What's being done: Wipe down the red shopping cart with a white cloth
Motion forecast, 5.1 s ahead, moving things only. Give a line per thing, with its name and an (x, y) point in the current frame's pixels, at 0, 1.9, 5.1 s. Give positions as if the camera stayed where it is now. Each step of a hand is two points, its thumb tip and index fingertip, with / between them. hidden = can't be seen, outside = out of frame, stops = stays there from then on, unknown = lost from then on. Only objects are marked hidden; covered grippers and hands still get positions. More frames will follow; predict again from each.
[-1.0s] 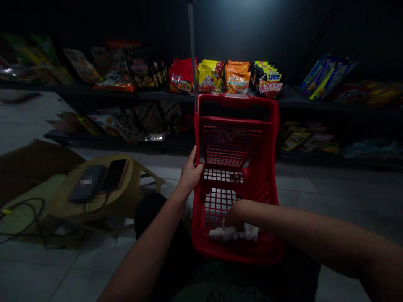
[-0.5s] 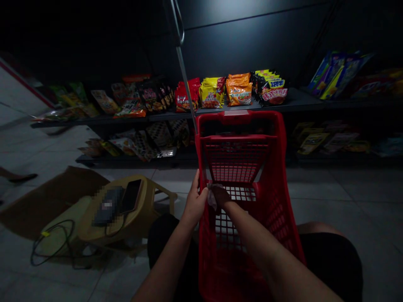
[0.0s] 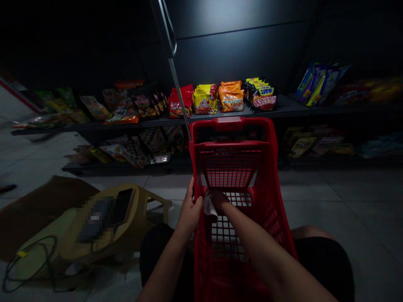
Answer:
red shopping cart: (236, 210) (238, 203) (237, 201)
white cloth: (210, 204) (231, 173) hidden
left hand: (200, 196)/(192, 177) (202, 196)/(194, 177) (208, 190)/(199, 171)
right hand: (210, 195)/(207, 193) (227, 167)/(226, 165) unknown

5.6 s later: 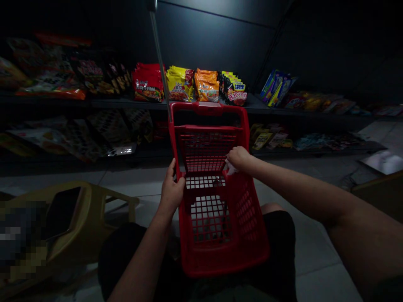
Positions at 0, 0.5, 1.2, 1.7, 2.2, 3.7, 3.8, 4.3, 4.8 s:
red shopping cart: (215, 189) (210, 189) (205, 174) (209, 171) (205, 172) (204, 159) stops
white cloth: (229, 168) (233, 221) (201, 225) (224, 179) (203, 223) (209, 178) (200, 203) (215, 173) (194, 204)
left hand: (184, 176)/(175, 158) (180, 170)/(174, 153) (178, 156)/(175, 140) (183, 156)/(179, 139) (176, 159)/(173, 141) (169, 173)/(168, 169) (169, 173)/(169, 168) (168, 169)/(171, 166) (169, 168)/(172, 166)
right hand: (233, 170)/(232, 169) (235, 214)/(234, 217) (214, 239)/(211, 238) (234, 183)/(228, 184) (212, 236)/(209, 237) (213, 196)/(209, 187) (194, 229)/(190, 215) (222, 183)/(214, 179) (194, 229)/(186, 224)

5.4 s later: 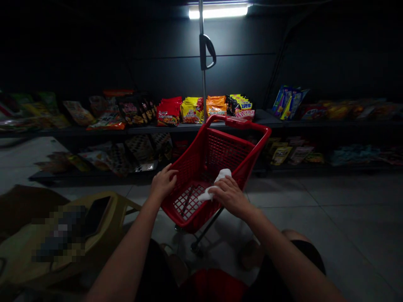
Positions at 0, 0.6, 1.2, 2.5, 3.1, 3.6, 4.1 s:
red shopping cart: (212, 174) (211, 176) (210, 172) (207, 177) (215, 177) (229, 179) (222, 177)
white cloth: (215, 185) (183, 211) (202, 198) (198, 202) (227, 187) (188, 205) (252, 192)
left hand: (175, 176)/(177, 172) (172, 186)/(176, 179) (179, 194)/(186, 189) (164, 190)/(173, 187) (175, 183)/(181, 183) (177, 187)/(183, 185) (182, 186)/(187, 186)
right hand: (214, 196)/(209, 193) (176, 230)/(173, 226) (201, 217)/(197, 208) (209, 201)/(206, 196) (236, 188)/(233, 185) (200, 218)/(191, 215) (239, 201)/(240, 192)

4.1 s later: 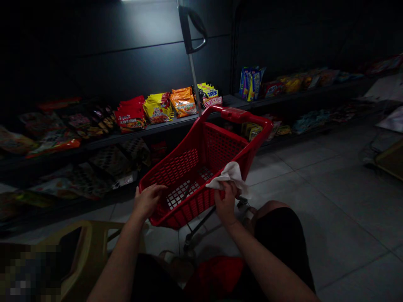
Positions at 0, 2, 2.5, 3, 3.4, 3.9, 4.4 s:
red shopping cart: (201, 170) (196, 161) (197, 161) (197, 161) (200, 157) (186, 162) (199, 162)
white cloth: (229, 178) hidden hidden (214, 182) (163, 231) (177, 233) (193, 209)

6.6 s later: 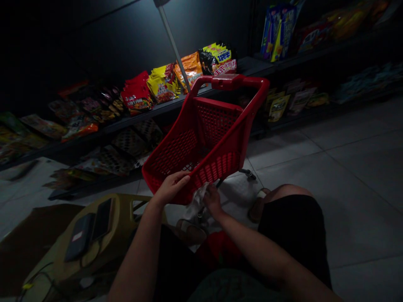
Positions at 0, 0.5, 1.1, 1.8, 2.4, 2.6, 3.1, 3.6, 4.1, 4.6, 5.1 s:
red shopping cart: (203, 143) (204, 143) (200, 146) (194, 150) (197, 148) (197, 150) (193, 149) stops
white cloth: (198, 201) (218, 186) (239, 169) (242, 145) (238, 164) (237, 170) (219, 159) (224, 155) (231, 146) (199, 183) (226, 159)
left hand: (190, 176)/(193, 175) (191, 177)/(193, 175) (192, 177)/(195, 176) (191, 178)/(194, 177) (192, 178)/(194, 177) (192, 178)/(195, 177) (189, 177)/(193, 178) (189, 178)/(193, 180) (188, 178)/(193, 182) (184, 175)/(189, 185) (184, 176)/(190, 182)

